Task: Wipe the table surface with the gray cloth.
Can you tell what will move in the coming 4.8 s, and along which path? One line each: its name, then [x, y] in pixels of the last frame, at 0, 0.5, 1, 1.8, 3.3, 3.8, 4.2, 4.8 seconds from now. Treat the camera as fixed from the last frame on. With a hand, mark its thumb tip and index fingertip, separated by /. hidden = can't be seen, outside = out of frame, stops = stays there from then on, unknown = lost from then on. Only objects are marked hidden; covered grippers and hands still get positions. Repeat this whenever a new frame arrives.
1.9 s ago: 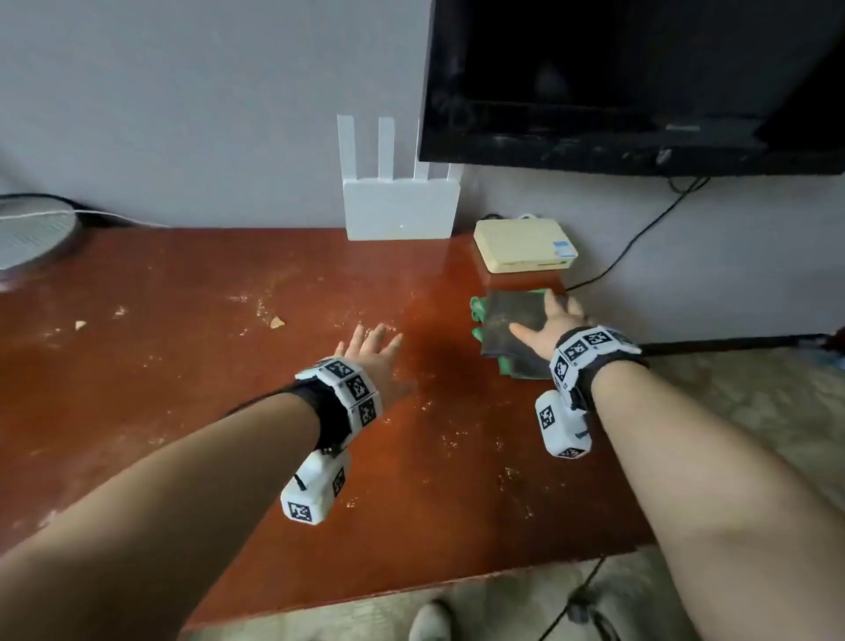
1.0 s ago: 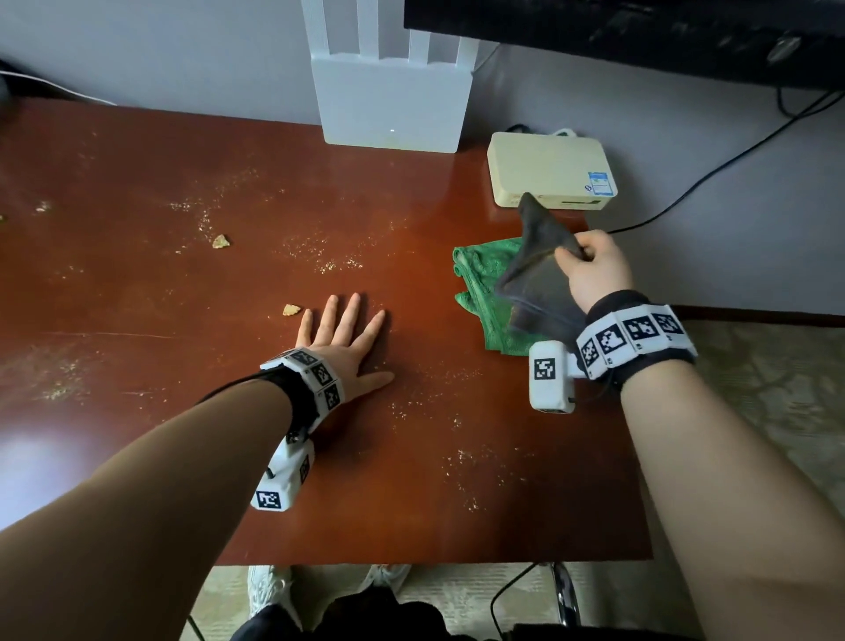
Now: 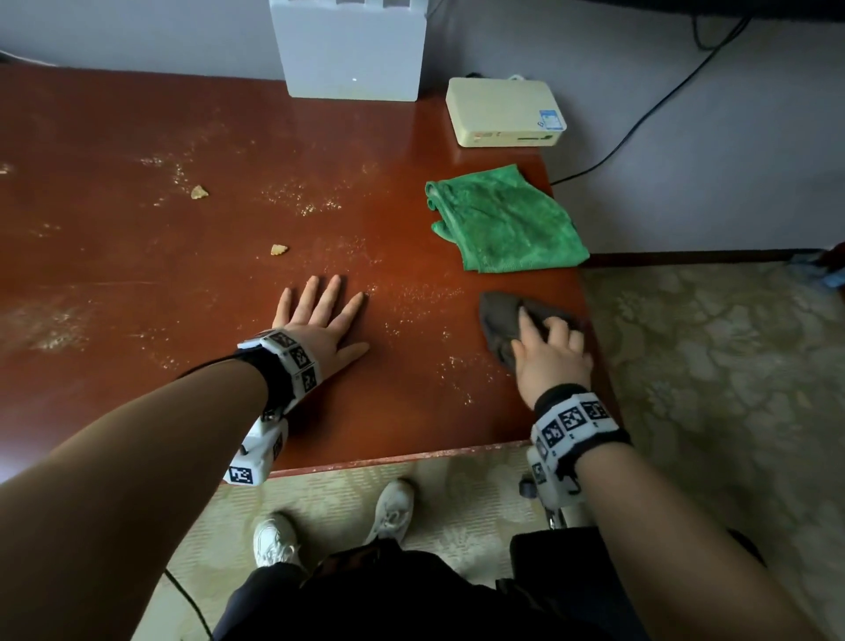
gray cloth: [510, 325] [542, 346] [560, 365] [474, 375] [378, 343] [351, 341] [358, 289] [325, 296]
left hand: [368, 343]/[361, 293] [365, 357]/[359, 305] [365, 358]/[359, 306] [366, 357]/[358, 304] [320, 370]/[300, 306] [320, 371]/[294, 303] [312, 367]/[272, 295] [240, 305]/[205, 225]
right hand: [516, 338]/[522, 306] [546, 354]/[552, 323] [568, 373]/[579, 343] [493, 370]/[475, 334] [390, 332]/[373, 304] [364, 326]/[337, 303] [380, 300]/[352, 262] [337, 284]/[310, 259]

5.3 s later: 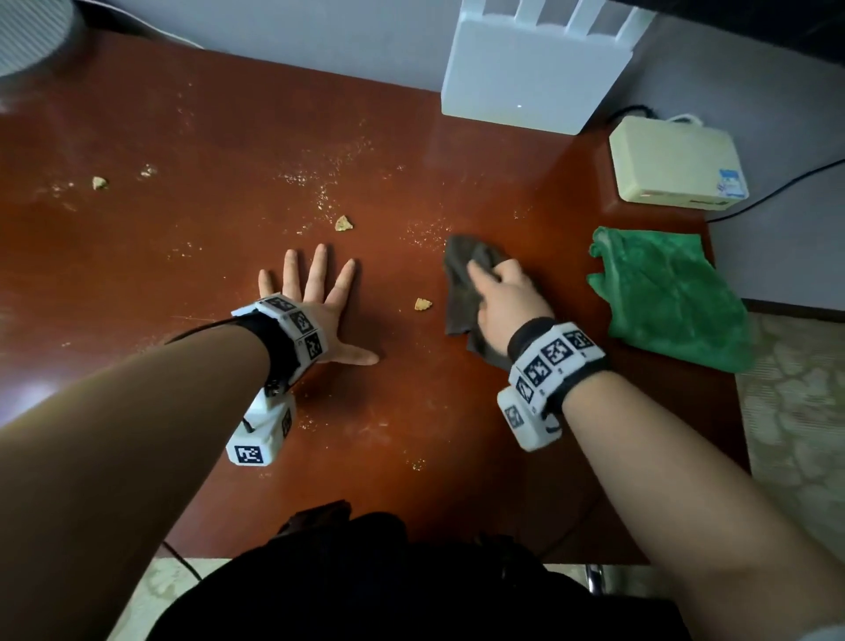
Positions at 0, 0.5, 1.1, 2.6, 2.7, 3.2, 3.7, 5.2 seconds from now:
gray cloth: [470, 293] [490, 232] [495, 201] [470, 182] [452, 192] [393, 187] [375, 131] [353, 87]
left hand: [382, 362]/[351, 261] [381, 363]/[350, 261] [380, 361]/[352, 262] [379, 355]/[352, 258] [377, 354]/[353, 260] [295, 263]/[248, 176] stops
right hand: [489, 299]/[470, 259] [507, 240]/[493, 209] [510, 205]/[505, 181] [482, 172]/[481, 150] [464, 195]/[459, 174] [406, 185]/[393, 162] [395, 144]/[373, 105] [371, 86]/[345, 58]

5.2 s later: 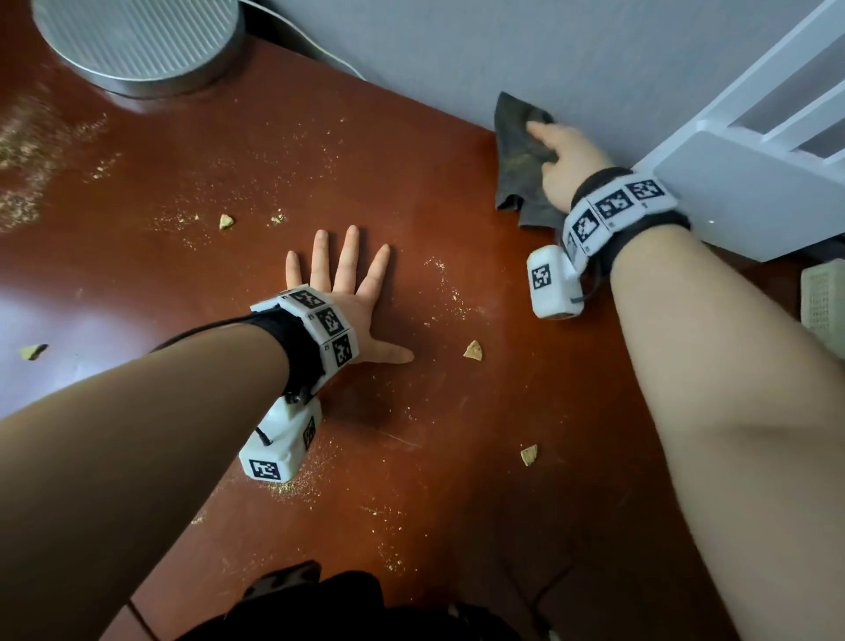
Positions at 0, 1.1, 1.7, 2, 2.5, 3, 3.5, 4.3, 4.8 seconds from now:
gray cloth: [523, 161] [637, 353] [631, 475] [496, 443] [472, 441] [501, 357] [485, 312] [556, 582] [556, 619]
tan cracker piece: [529, 455] [529, 455] [529, 455] [529, 455] [431, 410] stops
tan cracker piece: [474, 350] [474, 350] [474, 350] [474, 350] [438, 393] [429, 402] stops
left hand: [418, 358]/[383, 244] [417, 361]/[384, 247] [416, 362]/[386, 253] [375, 402]/[352, 310] [377, 422]/[353, 313] [378, 429]/[363, 298] [378, 429]/[365, 298] [353, 459]/[351, 340] [272, 544]/[283, 427]
right hand: [548, 167]/[523, 125] [659, 366]/[660, 311] [644, 506]/[661, 442] [516, 457]/[523, 393] [502, 450]/[490, 390] [523, 366]/[503, 323] [511, 326]/[485, 282] [563, 615]/[585, 541] outside/[587, 597]

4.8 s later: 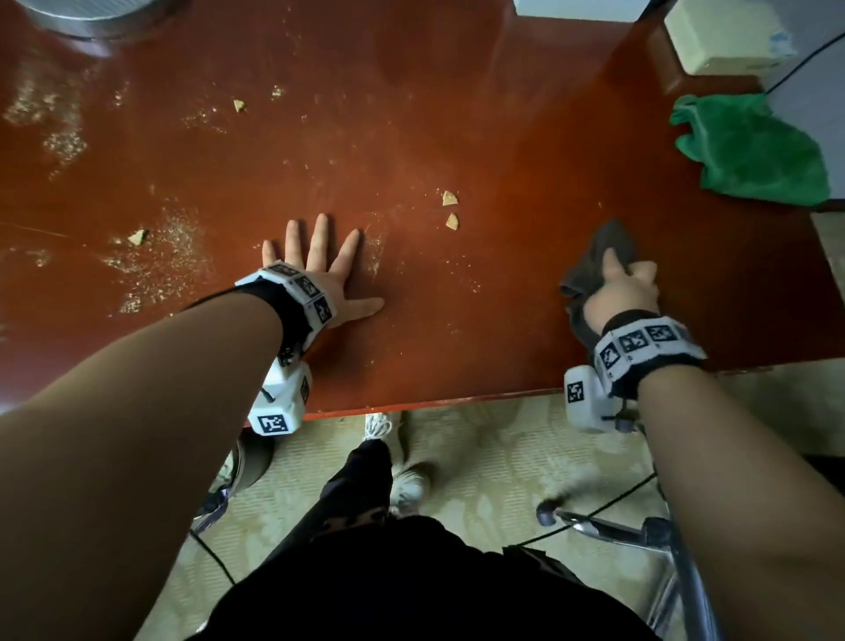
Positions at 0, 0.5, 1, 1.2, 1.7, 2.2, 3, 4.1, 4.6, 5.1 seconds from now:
gray cloth: [595, 275] [636, 222] [525, 253] [626, 238] [645, 219] [581, 149] [528, 197] [487, 266] [390, 295] [371, 270]
left hand: [386, 303]/[355, 232] [400, 300]/[357, 209] [401, 301]/[357, 210] [401, 301]/[357, 210] [411, 286]/[371, 186] [429, 251]/[391, 153] [417, 253]/[390, 168] [263, 361]/[242, 252] stops
right hand: [603, 301]/[609, 253] [638, 235]/[659, 200] [550, 244]/[525, 210] [627, 249]/[644, 216] [656, 229]/[667, 198] [607, 136]/[590, 109] [543, 213]/[526, 171] [501, 292]/[506, 234] [418, 315]/[409, 255] [389, 297]/[371, 247]

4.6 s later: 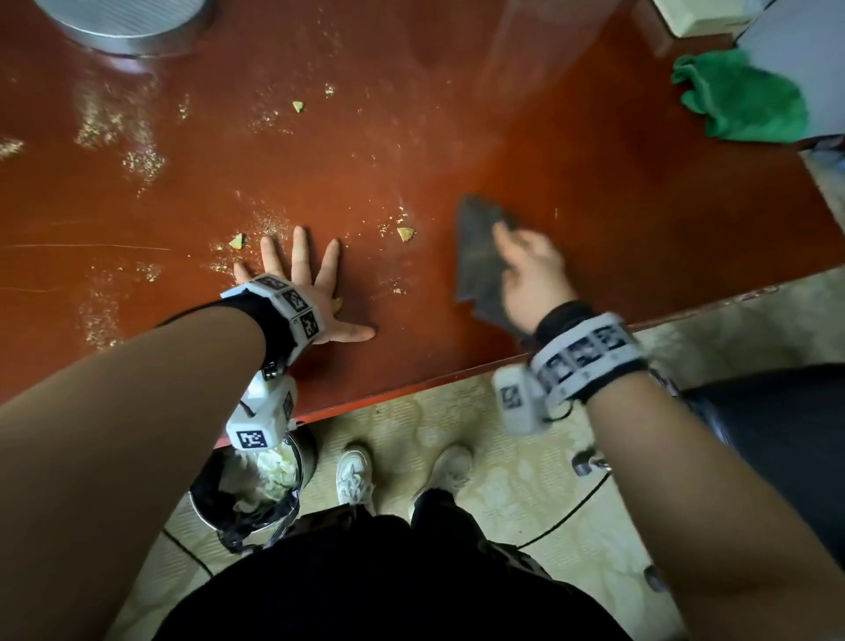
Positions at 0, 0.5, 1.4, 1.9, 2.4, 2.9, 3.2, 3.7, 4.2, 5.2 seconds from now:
gray cloth: [485, 260] [454, 243] [531, 140] [492, 88] [402, 112] [368, 152] [391, 57] [438, 17] [357, 21] [282, 76]
left hand: [376, 335]/[335, 244] [376, 337]/[337, 242] [389, 279]/[333, 198] [390, 251]/[324, 171] [386, 227]/[317, 154] [384, 225]/[317, 156] [384, 225]/[315, 154] [361, 188]/[281, 127] [358, 182]/[275, 120] [358, 180]/[275, 119]
right hand: [518, 273]/[497, 221] [476, 264]/[448, 223] [541, 145]/[544, 116] [516, 84]/[498, 52] [424, 87]/[388, 65] [390, 130]/[348, 129] [413, 65]/[385, 40] [453, 20]/outside outside [313, 64]/[264, 69]

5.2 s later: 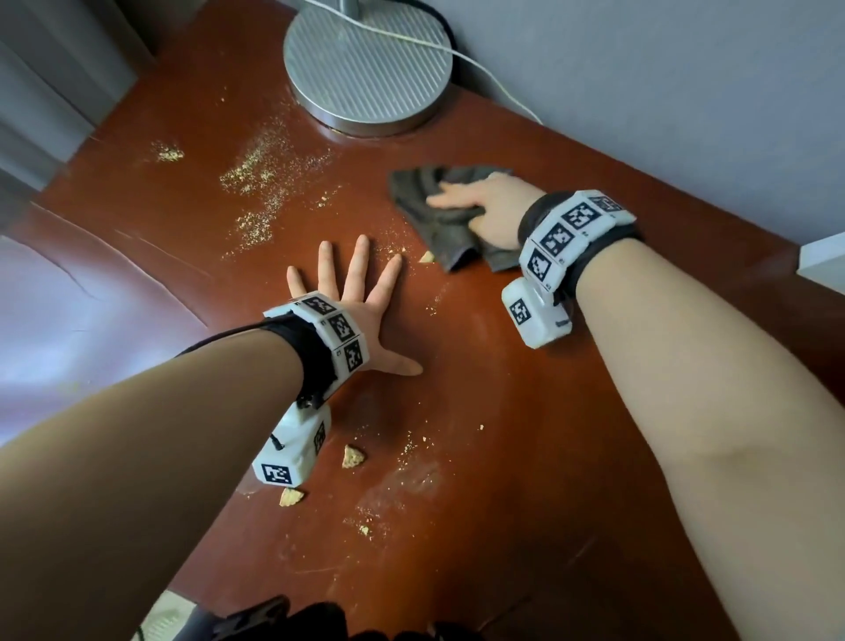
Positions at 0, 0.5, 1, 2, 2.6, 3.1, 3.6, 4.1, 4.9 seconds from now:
gray cloth: [442, 214] [496, 136] [455, 183] [434, 256] [471, 288] [483, 304] [503, 187] [622, 284] [466, 403]
small cracker piece: [426, 258] [427, 415] stops
left hand: [425, 374]/[398, 256] [370, 329]/[342, 233] [308, 300]/[276, 225] [312, 302]/[275, 224] [312, 301]/[277, 225] [313, 304]/[279, 224] [315, 308]/[285, 221] stops
right hand: [479, 221]/[430, 199] [514, 153]/[510, 109] [478, 171]/[445, 138] [462, 244]/[412, 227] [510, 284]/[471, 243] [499, 300]/[476, 264] [522, 200]/[501, 159] [634, 307]/[623, 267] [480, 435]/[470, 372]

